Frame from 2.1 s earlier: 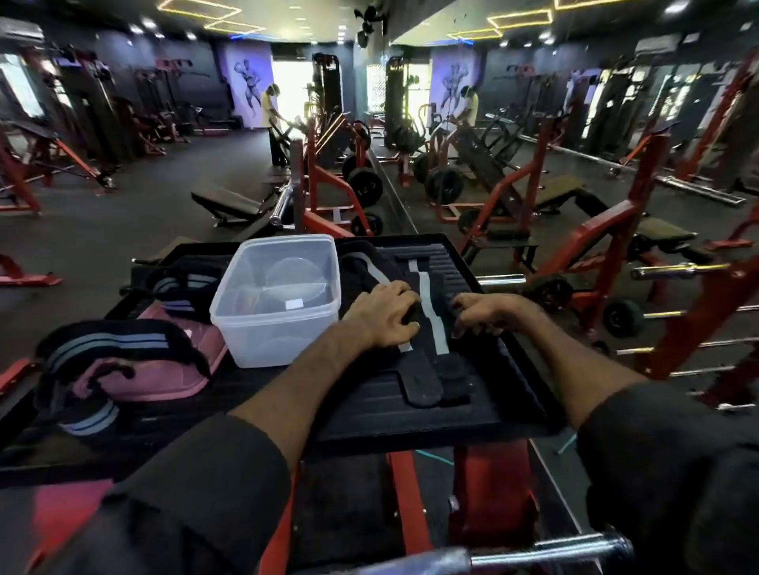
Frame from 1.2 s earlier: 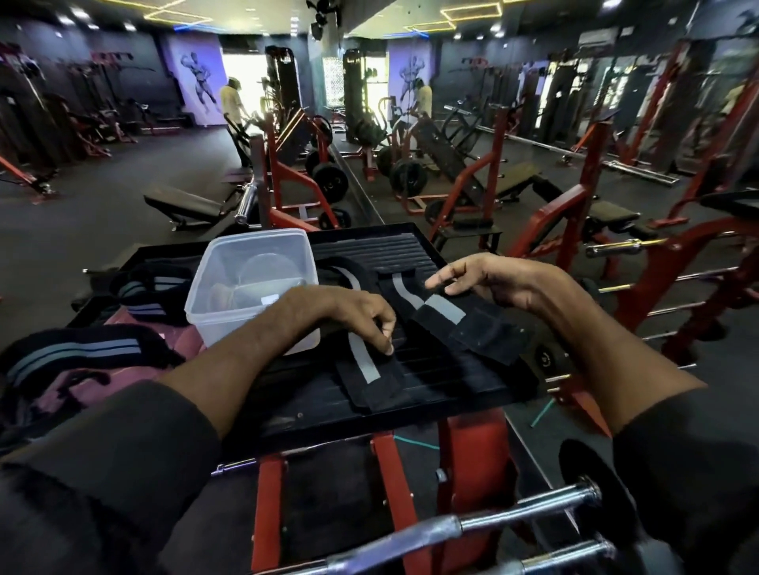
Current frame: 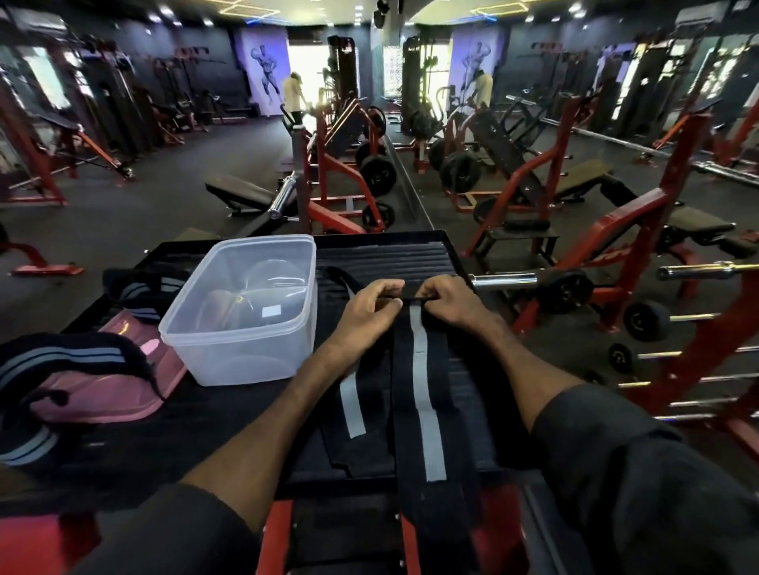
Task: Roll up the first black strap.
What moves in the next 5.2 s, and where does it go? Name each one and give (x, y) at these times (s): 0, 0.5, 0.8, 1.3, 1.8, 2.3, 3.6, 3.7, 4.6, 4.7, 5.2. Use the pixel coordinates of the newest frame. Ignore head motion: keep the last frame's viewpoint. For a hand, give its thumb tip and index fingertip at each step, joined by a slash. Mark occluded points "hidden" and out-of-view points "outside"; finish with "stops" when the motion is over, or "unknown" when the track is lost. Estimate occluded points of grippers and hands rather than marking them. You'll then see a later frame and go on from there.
black wrist strap with one grey stripe: (423, 397) (431, 368) (433, 370) (426, 371) (428, 371) (427, 379) (433, 382) (431, 381) (437, 376) (435, 369) (444, 356)
left hand: (398, 302)/(403, 284) (437, 270)/(438, 262) (435, 274)/(439, 266) (420, 290)/(420, 265) (416, 294)/(416, 279) (422, 295)/(425, 282) (419, 329)/(418, 300) (418, 330)/(417, 301) (429, 335)/(426, 305) (431, 335)/(428, 303) (431, 299)/(435, 272)
right hand: (429, 307)/(418, 302) (470, 269)/(454, 253) (470, 275)/(456, 260) (435, 269)/(430, 262) (436, 284)/(430, 272) (437, 302)/(431, 280) (441, 298)/(434, 291) (431, 303)/(426, 308) (446, 308)/(444, 290) (444, 303)/(439, 296) (454, 289)/(452, 287)

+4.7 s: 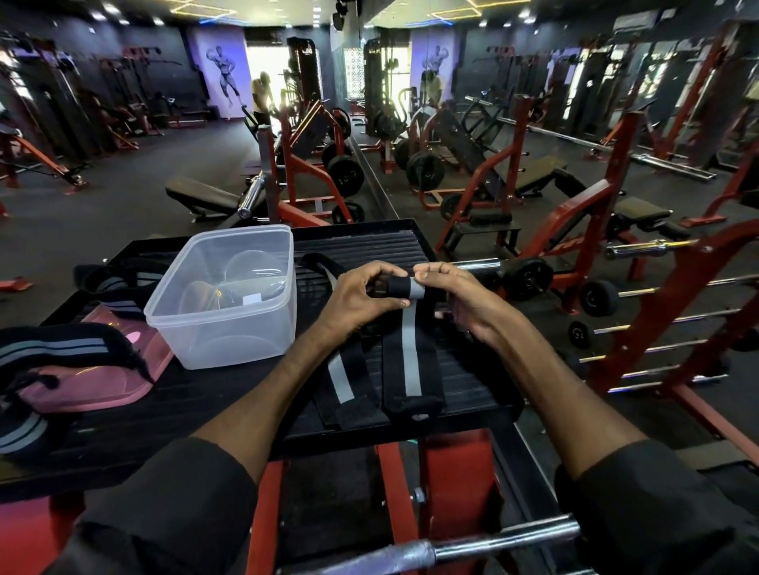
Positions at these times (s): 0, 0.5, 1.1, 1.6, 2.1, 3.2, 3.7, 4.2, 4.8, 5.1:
black wrist strap with one grey stripe: (410, 336) (418, 322) (458, 284) (464, 359) (482, 375) (495, 383) (498, 385) (504, 378) (495, 356) (492, 351)
left hand: (406, 305)/(401, 277) (403, 272)/(406, 247) (445, 196)/(434, 171) (470, 307)/(454, 293) (473, 331)/(455, 303) (483, 327)/(479, 314) (484, 344)/(478, 312) (488, 330)/(486, 316) (485, 347)/(479, 310) (482, 350)/(480, 314)
right hand: (415, 276)/(411, 271) (423, 261)/(422, 260) (462, 158)/(440, 184) (473, 275)/(449, 296) (479, 306)/(474, 301) (494, 327)/(492, 306) (502, 311)/(487, 314) (509, 323)/(504, 309) (511, 311)/(502, 305) (505, 324)/(499, 325)

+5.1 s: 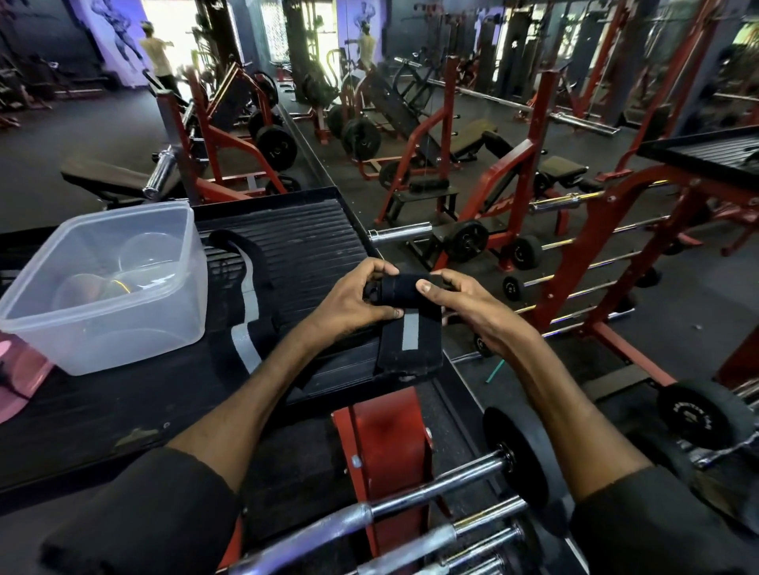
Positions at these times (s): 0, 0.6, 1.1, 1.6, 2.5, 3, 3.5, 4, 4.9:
black wrist strap with one grey stripe: (410, 313) (410, 307) (409, 298) (411, 301) (416, 284) (409, 277) (408, 273) (398, 267) (356, 274)
left hand: (400, 313)/(396, 277) (406, 318)/(398, 278) (393, 257)/(406, 253) (404, 293)/(401, 279) (409, 299)/(406, 273) (398, 276)/(400, 269) (405, 302)/(392, 256) (394, 276)/(388, 261) (330, 268)/(327, 247)
right hand: (419, 285)/(416, 287) (423, 297)/(417, 269) (425, 262)/(417, 268) (417, 290)/(417, 274) (432, 258)/(419, 263) (419, 284)/(420, 254) (419, 271)/(403, 259) (401, 303)/(408, 256) (341, 309)/(354, 264)

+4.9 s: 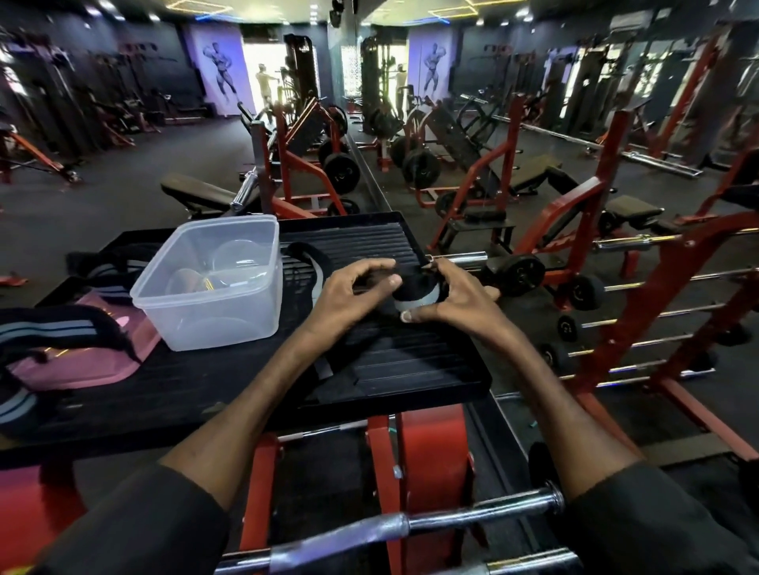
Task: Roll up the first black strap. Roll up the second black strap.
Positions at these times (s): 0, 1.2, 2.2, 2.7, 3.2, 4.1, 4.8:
black wrist strap with one grey stripe: (416, 292) (391, 314) stops
black wrist strap with one grey stripe: (318, 296) (303, 320) (242, 261) (248, 356) (281, 385) (295, 375) (300, 368)
left hand: (397, 282)/(396, 263) (289, 292)/(298, 280) (289, 256)/(313, 256) (284, 333)/(298, 340) (313, 277)/(337, 285) (318, 294)/(318, 274) (314, 279)/(321, 272)
right hand: (403, 321)/(417, 282) (306, 283)/(325, 266) (325, 151)/(323, 140) (317, 238)/(320, 219) (317, 323)/(322, 297) (300, 297)/(315, 266) (338, 271)/(332, 256)

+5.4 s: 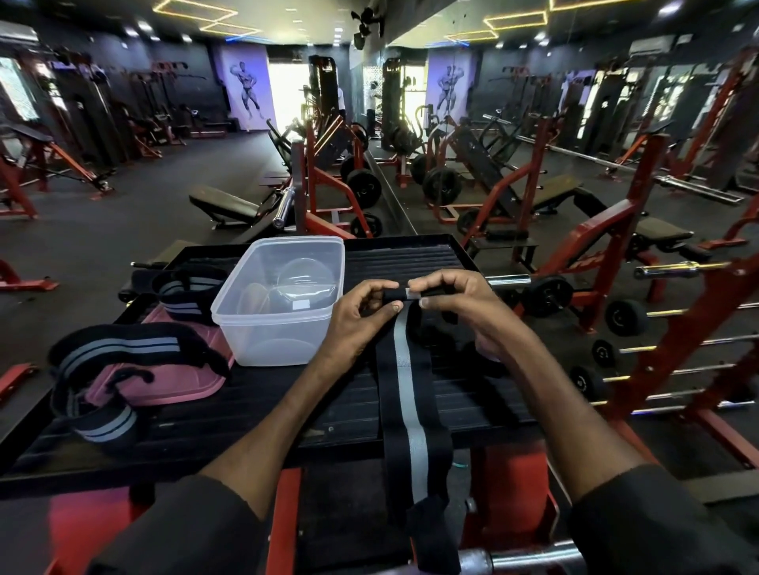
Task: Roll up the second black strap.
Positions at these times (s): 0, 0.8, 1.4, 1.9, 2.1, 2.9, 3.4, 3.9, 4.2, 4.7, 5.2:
black wrist strap with one grey stripe: (408, 401) (405, 392) (411, 399) (410, 401) (409, 404) (409, 412) (410, 413) (413, 414) stops
left hand: (397, 306)/(396, 287) (398, 296)/(392, 273) (404, 296)/(408, 290) (397, 311)/(395, 293) (398, 320)/(393, 298) (399, 318)/(400, 300) (406, 337)/(400, 315) (402, 331)/(399, 312) (412, 319)/(408, 315) (400, 340)/(399, 327) (401, 344)/(399, 321)
right hand: (422, 303)/(414, 287) (421, 278)/(412, 281) (425, 303)/(420, 286) (423, 279)/(412, 282) (423, 284)/(408, 298) (416, 326)/(410, 304) (413, 308)/(406, 295) (412, 311)/(410, 312) (404, 315)/(400, 307) (415, 325)/(410, 315) (416, 318)/(413, 333)

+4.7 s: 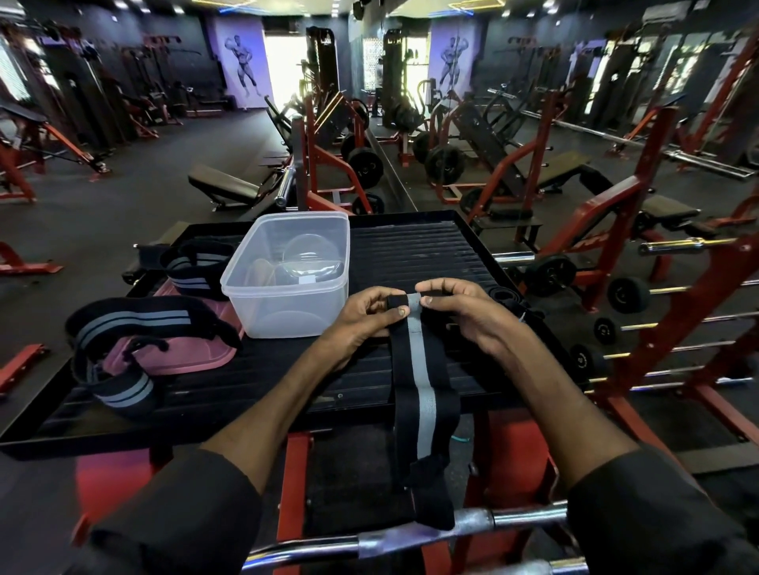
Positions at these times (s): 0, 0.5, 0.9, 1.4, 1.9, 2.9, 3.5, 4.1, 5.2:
black wrist strap with one grey stripe: (423, 385) (423, 386) (425, 378) (421, 350) (416, 335) (425, 315) (429, 329) (419, 377) (419, 375)
left hand: (406, 312)/(405, 299) (407, 315)/(405, 293) (408, 309)/(407, 288) (405, 285)/(400, 266) (404, 291)/(400, 272) (414, 263)/(411, 247) (404, 241)/(413, 229) (400, 310)/(400, 300) (407, 356)/(407, 328)
right hand: (421, 297)/(416, 287) (422, 290)/(419, 305) (419, 293)/(418, 285) (416, 271)/(416, 258) (412, 287)/(414, 274) (424, 241)/(427, 237) (430, 253)/(441, 226) (416, 319)/(421, 297) (425, 356)/(424, 320)

